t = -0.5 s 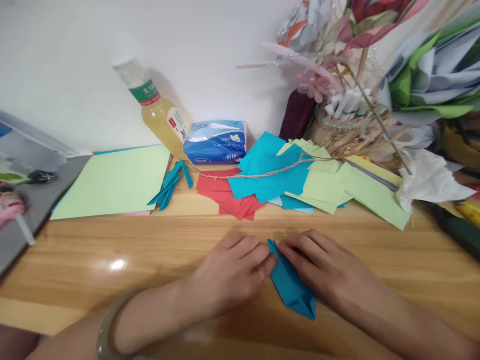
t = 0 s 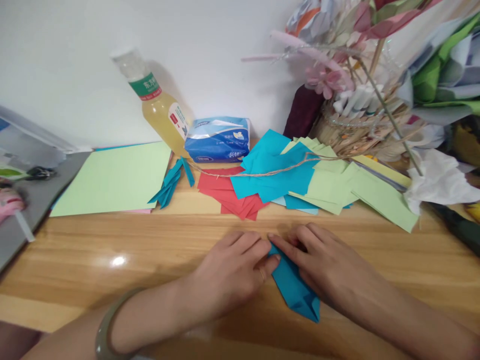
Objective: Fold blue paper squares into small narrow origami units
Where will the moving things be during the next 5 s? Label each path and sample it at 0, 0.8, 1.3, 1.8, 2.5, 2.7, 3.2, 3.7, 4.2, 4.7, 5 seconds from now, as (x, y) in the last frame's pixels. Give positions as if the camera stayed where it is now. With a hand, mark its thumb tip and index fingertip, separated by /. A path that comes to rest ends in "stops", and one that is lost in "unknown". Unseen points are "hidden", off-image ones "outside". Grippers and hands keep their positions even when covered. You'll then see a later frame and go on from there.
blue origami paper: (294, 285) (288, 243) (287, 242) (289, 242) (290, 236) stops
left hand: (274, 261)/(270, 262) (261, 251)/(271, 242) (269, 252)/(269, 252) (274, 255)/(269, 252) (277, 245)/(276, 249) (280, 244)/(277, 250) (274, 241)/(274, 251) (270, 239)/(270, 248) (270, 236)/(268, 246) (270, 262)/(293, 253) (272, 267)/(291, 253)
right hand: (297, 251)/(271, 238) (322, 272)/(310, 261) (316, 255)/(310, 256) (316, 253)/(313, 255) (313, 244)/(315, 249) (313, 246)/(314, 249) (313, 237)/(315, 248) (313, 235)/(314, 248) (311, 233)/(315, 249) stops

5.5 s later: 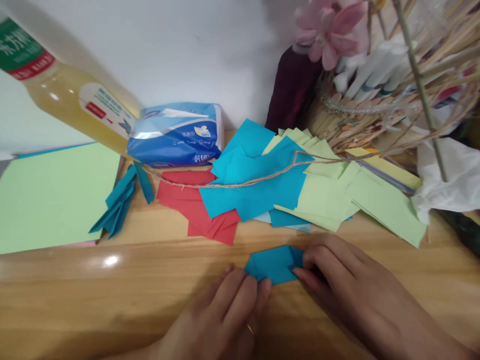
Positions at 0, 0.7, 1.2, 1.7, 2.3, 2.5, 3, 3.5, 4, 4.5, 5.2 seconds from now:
blue origami paper: (274, 265) (278, 265) (275, 270) (266, 283) (275, 295) (274, 297) (277, 284) (269, 283) (270, 278) (268, 274) (268, 269)
left hand: (248, 309)/(265, 284) (249, 309)/(267, 281) (239, 350)/(247, 309) (255, 345)/(272, 303) (262, 324)/(265, 304) outside/(284, 340) (254, 331)/(262, 308) (244, 309)/(250, 291) (243, 283)/(253, 276) (247, 282)/(247, 288) (249, 271)/(246, 281)
right hand: (301, 262)/(307, 276) (314, 348)/(279, 311) (311, 345)/(277, 307) (334, 301)/(298, 286) (292, 305)/(275, 286) (300, 329)/(277, 300) (311, 286)/(296, 263) (309, 293)/(290, 274) (302, 288)/(289, 276) (306, 280)/(302, 285) (297, 271)/(299, 277)

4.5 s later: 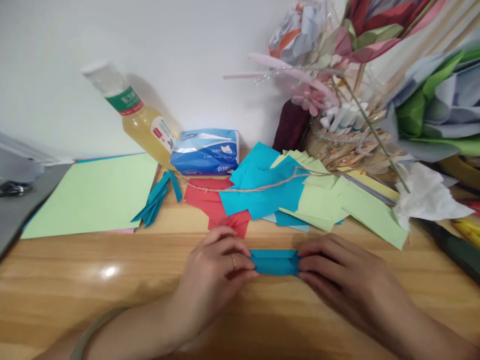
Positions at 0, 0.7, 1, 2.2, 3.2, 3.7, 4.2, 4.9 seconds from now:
blue origami paper: (274, 262) (273, 255) (273, 254) (272, 256) (273, 260) (280, 271) (277, 284) (274, 270)
left hand: (257, 266)/(257, 271) (259, 258)/(256, 266) (256, 256)/(254, 263) (257, 286)/(267, 264) (251, 296)/(262, 268) (248, 291)/(257, 266) (257, 278)/(255, 269) (258, 251)/(254, 257)
right hand: (305, 269)/(302, 273) (297, 261)/(299, 267) (298, 260)/(301, 267) (295, 295)/(284, 264) (294, 348)/(282, 264) (318, 322)/(299, 265) (300, 286)/(282, 269) (288, 252)/(276, 252)

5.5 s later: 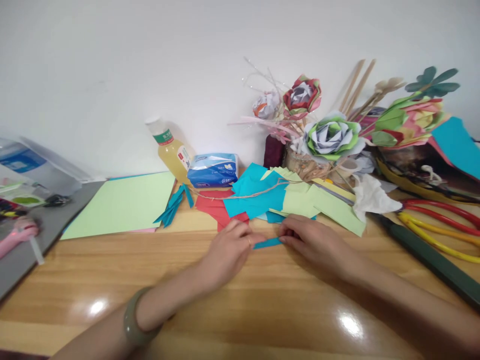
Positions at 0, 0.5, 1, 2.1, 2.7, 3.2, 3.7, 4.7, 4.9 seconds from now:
blue origami paper: (267, 243) (266, 243) (268, 241) (167, 203) (160, 198) stops
blue origami paper: hidden hidden (255, 201) (255, 201) (255, 201) (267, 195) (267, 197) (270, 191) (271, 191)
left hand: (253, 243)/(263, 244) (249, 256)/(257, 246) (245, 249)/(246, 249) (158, 214)/(166, 219) (224, 216)/(230, 213) (255, 199)/(258, 190) (268, 221)/(258, 184) (264, 191)/(260, 183) (267, 190)/(263, 182)
right hand: (286, 232)/(284, 239) (300, 258)/(275, 247) (312, 251)/(287, 244) (322, 287)/(324, 304) unknown

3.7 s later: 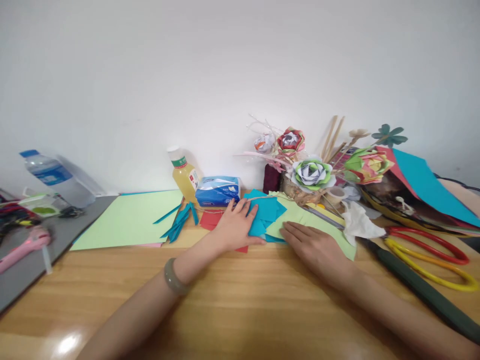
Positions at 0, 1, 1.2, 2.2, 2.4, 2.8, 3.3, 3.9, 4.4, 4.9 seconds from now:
blue origami paper: (265, 218) (267, 212) (268, 212) (274, 240) (274, 240) (282, 261) (277, 260) (279, 257) (281, 262) (279, 263)
left hand: (266, 241)/(257, 206) (263, 212)/(259, 205) (265, 212)/(262, 204) (269, 245)/(263, 245) (273, 251)/(267, 243) (263, 268)/(264, 265) (269, 275)/(269, 273) (256, 262)/(266, 242) (262, 269)/(269, 272) (259, 265)/(268, 271)
right hand: (291, 239)/(281, 233) (307, 243)/(297, 232) (292, 246)/(279, 233) (279, 256)/(275, 241) (288, 247)/(278, 245) (307, 263)/(290, 261) (294, 266)/(286, 267) (295, 258)/(291, 250) (298, 263)/(298, 263) (299, 263)/(301, 269)

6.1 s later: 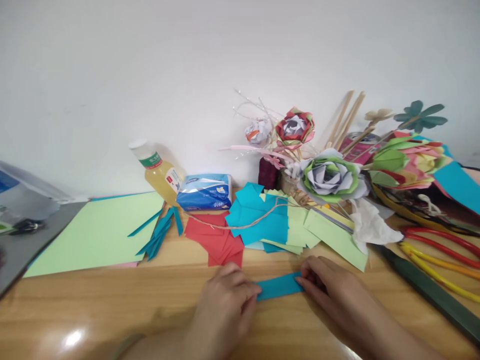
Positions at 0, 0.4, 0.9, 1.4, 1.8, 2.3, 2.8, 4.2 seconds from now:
blue origami paper: (277, 287) (279, 287) (278, 286) (280, 286) (286, 284) (278, 284) (268, 266) (267, 272)
left hand: (253, 290)/(266, 297) (253, 291)/(266, 297) (249, 308)/(262, 290) (255, 310)/(260, 293) (265, 319)/(264, 296) (263, 313)/(261, 289) (291, 337)/(283, 285) (269, 307)/(265, 277)
right hand: (302, 276)/(305, 284) (304, 277)/(308, 282) (305, 278)/(306, 288) (309, 273)/(311, 278) (291, 327)/(266, 297) (305, 335)/(294, 280) (280, 353)/(281, 278) (307, 318)/(279, 285)

